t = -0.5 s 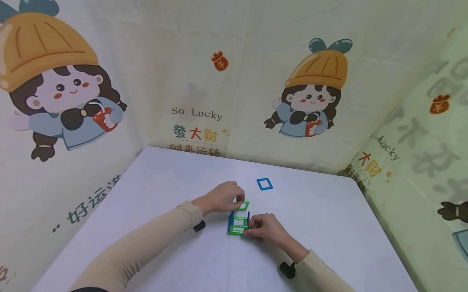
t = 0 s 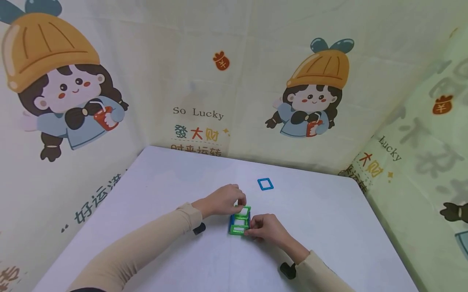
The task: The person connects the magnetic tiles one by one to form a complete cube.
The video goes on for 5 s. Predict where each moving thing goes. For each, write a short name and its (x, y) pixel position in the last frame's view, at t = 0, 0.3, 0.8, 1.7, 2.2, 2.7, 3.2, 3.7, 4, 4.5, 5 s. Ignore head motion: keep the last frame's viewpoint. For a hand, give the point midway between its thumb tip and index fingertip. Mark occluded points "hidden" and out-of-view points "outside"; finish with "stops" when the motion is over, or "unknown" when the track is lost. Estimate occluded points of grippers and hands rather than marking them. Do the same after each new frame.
blue square magnetic tile: (265, 184) (265, 184) (265, 184) (265, 184) (265, 185) (267, 183) (265, 185) (260, 188) (255, 190) (249, 194) (247, 202)
left hand: (243, 209) (242, 211) (238, 223) (233, 228) stops
right hand: (247, 236) (247, 236) (246, 236) (265, 196) (267, 185) (272, 183) (272, 181) (267, 182) (262, 183) (254, 187) (251, 194)

